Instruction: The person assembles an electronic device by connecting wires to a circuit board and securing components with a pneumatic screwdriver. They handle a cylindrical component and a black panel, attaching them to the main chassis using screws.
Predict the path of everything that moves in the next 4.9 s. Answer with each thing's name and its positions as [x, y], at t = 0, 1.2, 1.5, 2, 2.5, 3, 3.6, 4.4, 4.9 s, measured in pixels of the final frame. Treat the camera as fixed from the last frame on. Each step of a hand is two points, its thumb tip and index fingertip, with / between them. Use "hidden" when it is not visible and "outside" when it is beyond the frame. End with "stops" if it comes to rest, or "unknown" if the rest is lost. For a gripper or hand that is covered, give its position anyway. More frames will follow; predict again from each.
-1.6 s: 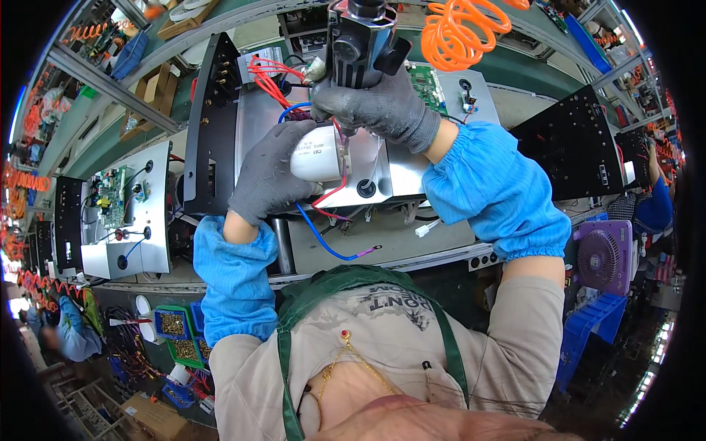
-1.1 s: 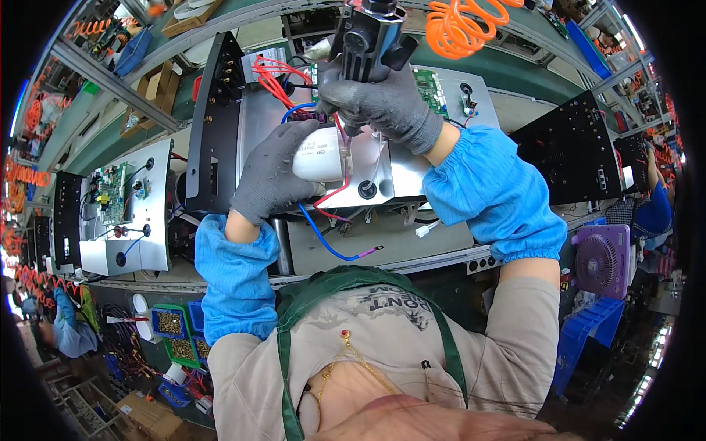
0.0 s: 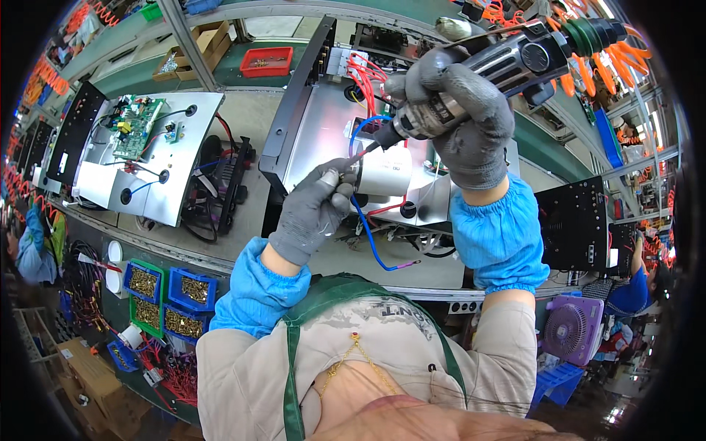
pneumatic screwdriver: [485, 79] [485, 87] [482, 85] [404, 54] [358, 54] [366, 55] [354, 61] [329, 63] [396, 18]
left hand: [319, 167]/[346, 163] [339, 167]/[350, 161] [343, 171]/[345, 173] [370, 188]/[354, 189] [371, 190]/[356, 184] [372, 192]/[356, 186] [361, 190]/[350, 182] [333, 200]/[341, 179] [316, 175]/[329, 168]
right hand: [468, 78]/[425, 79] [477, 73]/[439, 85] [470, 77]/[434, 86] [370, 69]/[359, 69] [321, 82]/[324, 74] [327, 80]/[329, 72] [317, 91]/[317, 71] [307, 103]/[309, 70] [350, 40]/[343, 27]

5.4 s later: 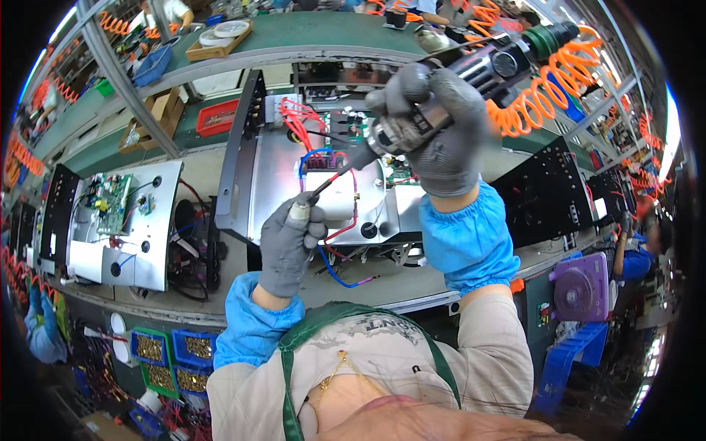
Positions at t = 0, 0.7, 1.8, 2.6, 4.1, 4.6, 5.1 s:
pneumatic screwdriver: [455, 90] [474, 110] [399, 127] [386, 137] [400, 128] [389, 119] [391, 120]
left hand: [299, 203]/[312, 196] [316, 197]/[330, 195] [344, 235]/[334, 182] [346, 235]/[334, 181] [317, 209]/[298, 174] stops
right hand: [456, 76]/[411, 96] [498, 96]/[471, 86] [363, 163]/[363, 146] [360, 172]/[361, 158] [374, 162]/[366, 131] [368, 153]/[366, 142] [365, 153]/[363, 137]

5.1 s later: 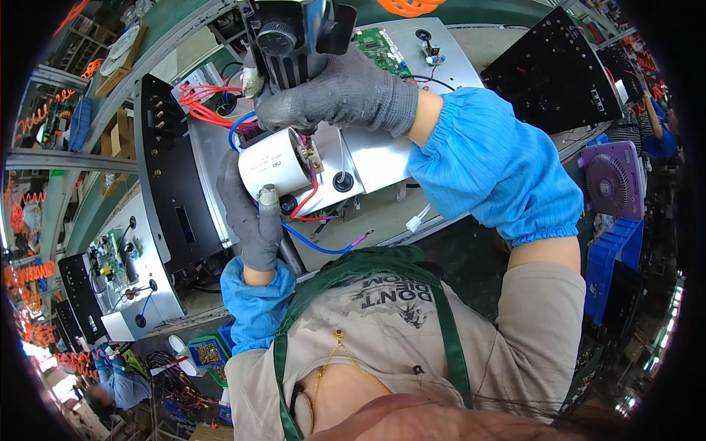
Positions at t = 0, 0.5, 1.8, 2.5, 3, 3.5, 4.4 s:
pneumatic screwdriver: [287, 53] [291, 52] [329, 33] [316, 23] [299, 8] [176, 84] [170, 156]
white circuit breaker with red wires: [197, 85] [197, 85] [197, 85] [193, 74] [211, 68] [212, 170] [223, 189]
left hand: [270, 186]/[237, 156] [272, 187]/[238, 156] [233, 169]/[220, 147] [195, 96]/[195, 85] [212, 132]/[186, 84] [248, 197]/[224, 174] [251, 210]/[238, 190]
right hand: [266, 120]/[262, 95] [269, 125]/[263, 86] [284, 79]/[280, 61] [279, 85]/[273, 57] [279, 20]/[259, 32] [188, 126]/[159, 105] [186, 198]/[175, 177]

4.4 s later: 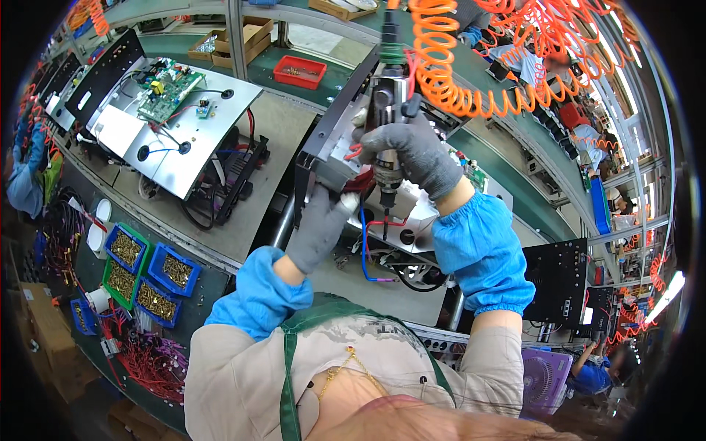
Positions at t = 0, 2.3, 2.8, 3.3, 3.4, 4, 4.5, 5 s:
pneumatic screwdriver: [389, 116] [414, 139] [431, 128] [450, 127] [450, 127] [444, 126] [433, 135] [431, 130]
white circuit breaker with red wires: [344, 163] [348, 155] [358, 153] stops
left hand: [352, 195]/[346, 175] [353, 184]/[312, 145] [311, 238]/[292, 204] [161, 303]/[151, 301] [165, 302]/[152, 298] [139, 252]/[139, 252] [129, 250]/[131, 252] [138, 237]/[145, 234]
right hand: [369, 143]/[363, 124] [371, 167]/[371, 121] [396, 149]/[392, 116] [421, 146]/[417, 115] [422, 149]/[416, 118] [408, 151]/[415, 118] [406, 163]/[406, 121] [397, 156]/[396, 114]

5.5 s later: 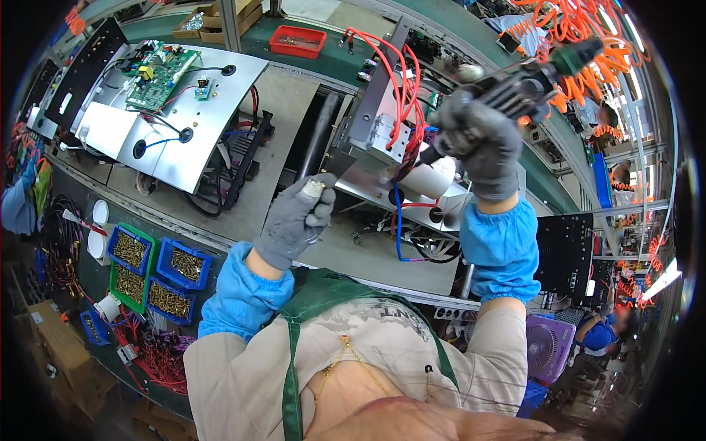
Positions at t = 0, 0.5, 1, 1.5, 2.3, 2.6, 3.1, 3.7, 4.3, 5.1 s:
pneumatic screwdriver: [499, 108] [537, 136] [533, 146] [555, 146] outside outside outside [257, 24] [235, 58] [234, 70]
white circuit breaker with red wires: [389, 136] [389, 136] [389, 136] [389, 136] [351, 134] stops
brass screw: hidden hidden [358, 193] [365, 172] [298, 84] [306, 117] [327, 105] [330, 100] [327, 98] [347, 107]
left hand: [315, 185]/[331, 180] [347, 185]/[364, 179] [346, 190]/[363, 184] [191, 153]/[196, 131] [333, 146]/[381, 140] [336, 151]/[386, 138] [341, 153]/[386, 139] [349, 160]/[389, 142] [346, 161]/[385, 143] [350, 164]/[383, 145]
right hand: [478, 112]/[461, 95] [544, 132]/[515, 120] [546, 148]/[517, 121] [575, 142]/[570, 90] outside outside outside [202, 18]/[225, 9] [198, 60]/[221, 53] [214, 76]/[237, 74]

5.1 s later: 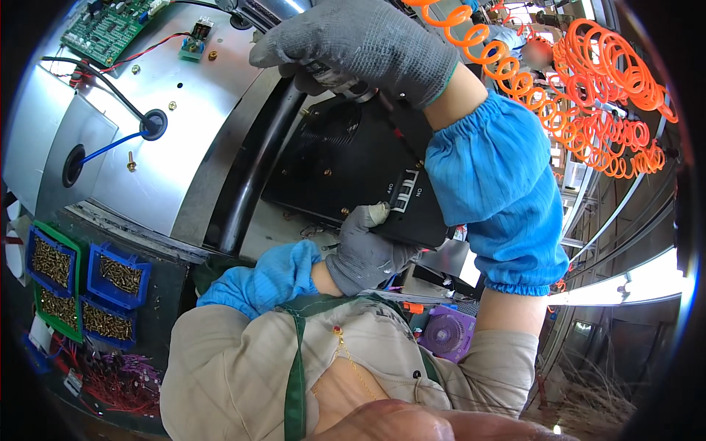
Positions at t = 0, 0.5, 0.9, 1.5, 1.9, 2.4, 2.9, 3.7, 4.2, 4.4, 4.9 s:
pneumatic screwdriver: [298, 44] [482, 60] [588, 167] [581, 184] [579, 194] [577, 205] [582, 199] [563, 148] [432, 106] [289, 166] [209, 99]
brass screw: [131, 162] [131, 162] [227, 178] [366, 207] [362, 200] [358, 193] [384, 211] [334, 173] [386, 232] [335, 283] hidden
left hand: [378, 207]/[414, 193] [328, 259]/[339, 234] [147, 163]/[147, 135] [352, 209]/[368, 178] [340, 182]/[347, 183] [345, 181]/[354, 184] [351, 182]/[361, 176] [378, 188]/[418, 183] [383, 190]/[419, 185] [382, 191]/[411, 181] [382, 197]/[398, 196]
right hand: [262, 40]/[291, 48] outside [640, 180]/[623, 94] [616, 185]/[616, 125] [609, 195]/[603, 168] [605, 210]/[588, 182] [606, 209]/[611, 140] [609, 154]/[586, 114] [557, 98]/[438, 68] [260, 166]/[249, 100] [205, 176]/[239, 131]

